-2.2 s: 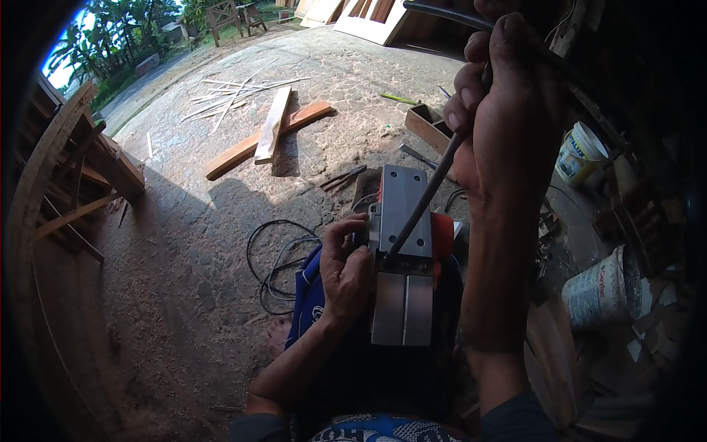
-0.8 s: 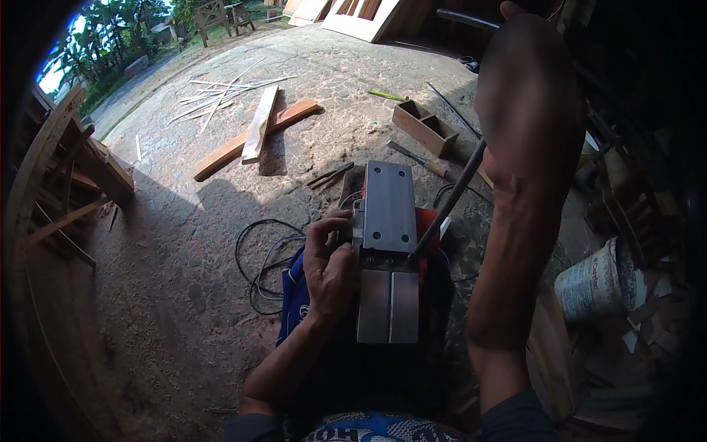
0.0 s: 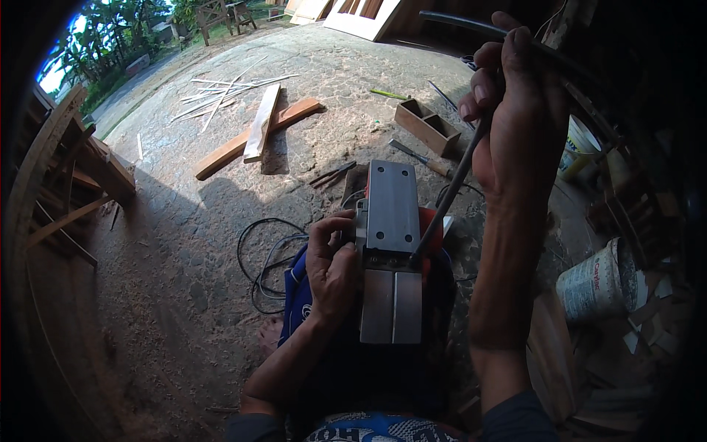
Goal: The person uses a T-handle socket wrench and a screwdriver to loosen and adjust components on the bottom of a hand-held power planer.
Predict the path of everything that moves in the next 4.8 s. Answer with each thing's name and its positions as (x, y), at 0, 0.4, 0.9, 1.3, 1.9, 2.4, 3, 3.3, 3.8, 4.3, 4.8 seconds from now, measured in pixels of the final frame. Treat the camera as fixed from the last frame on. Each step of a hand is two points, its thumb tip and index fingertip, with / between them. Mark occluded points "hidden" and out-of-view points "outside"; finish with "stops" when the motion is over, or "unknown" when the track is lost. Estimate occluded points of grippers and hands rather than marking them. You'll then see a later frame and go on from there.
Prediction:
black T-handle socket wrench: (473, 146) (424, 144) (407, 182) (416, 186) (426, 188) (413, 189) (492, 207) (478, 289) hidden hidden hidden
left hand: (348, 249)/(346, 222) (348, 262)/(340, 223) (351, 263)/(344, 221) (352, 263)/(346, 224) (349, 262)/(345, 224) (349, 261)/(346, 226) (348, 246)/(349, 225) (349, 233)/(354, 222) (348, 251)/(346, 241) (349, 247)/(347, 245) (353, 248)/(349, 245)
right hand: (511, 32)/(486, 22) (442, 127)/(430, 150) (409, 190)/(417, 200) (419, 195)/(421, 198) (430, 196)/(432, 201) (418, 197)/(418, 202) (501, 211)/(494, 229) (478, 292)/(471, 298) (462, 285)/(461, 287) (417, 261)/(415, 254) (394, 259)/(405, 251)

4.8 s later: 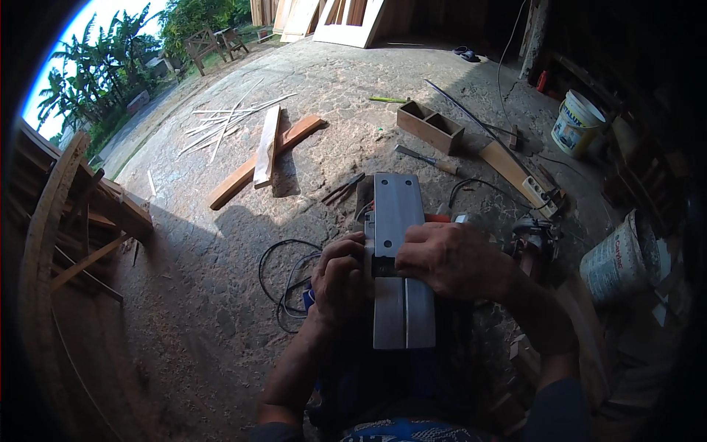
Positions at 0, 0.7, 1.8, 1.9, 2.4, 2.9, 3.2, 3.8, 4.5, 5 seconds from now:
red power planer with silver sole: (398, 261) (400, 266) (399, 231) (398, 232) (399, 232) (398, 232) (397, 231) (401, 230) (396, 228) (395, 228)
left hand: (362, 265)/(359, 262) (366, 254)/(361, 257) (350, 211)/(353, 216) (349, 212)/(352, 217) (355, 208)/(353, 218) (353, 209)/(353, 217) (357, 217)/(362, 207) (366, 217)/(371, 202) (367, 212)/(372, 205) (363, 206)/(381, 204)
right hand: (403, 271)/(414, 262) (389, 247)/(394, 241) (425, 200)/(408, 206) (420, 197)/(399, 206) (428, 217)/(423, 221) stops

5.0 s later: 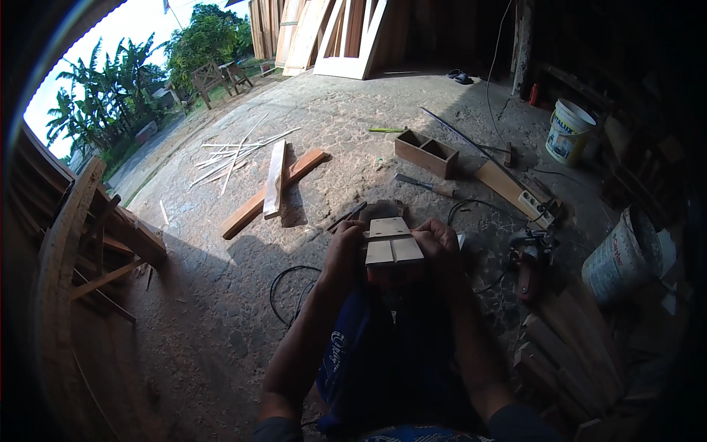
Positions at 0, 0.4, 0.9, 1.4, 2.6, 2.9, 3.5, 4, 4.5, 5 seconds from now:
left hand: (364, 230)/(380, 227) (363, 235)/(372, 226) (365, 236)/(369, 224) (369, 234)/(369, 230) (374, 230)/(374, 232) (370, 232)/(370, 228) (366, 236)/(368, 226) (362, 230)/(365, 225) (361, 230)/(363, 225) (361, 227)/(360, 229)

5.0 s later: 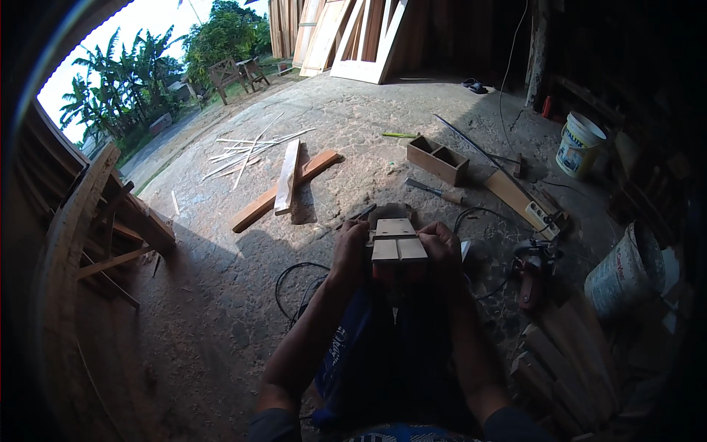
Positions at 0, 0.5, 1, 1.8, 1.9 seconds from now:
red power planer with silver sole: (398, 248) (399, 280) stops
left hand: (370, 227)/(369, 229) (364, 288)/(357, 260) (368, 292)/(356, 259) stops
right hand: (423, 236)/(420, 240) (424, 277)/(427, 278) (473, 303)/(478, 304) (521, 272)/(522, 253) (519, 263)/(519, 244)

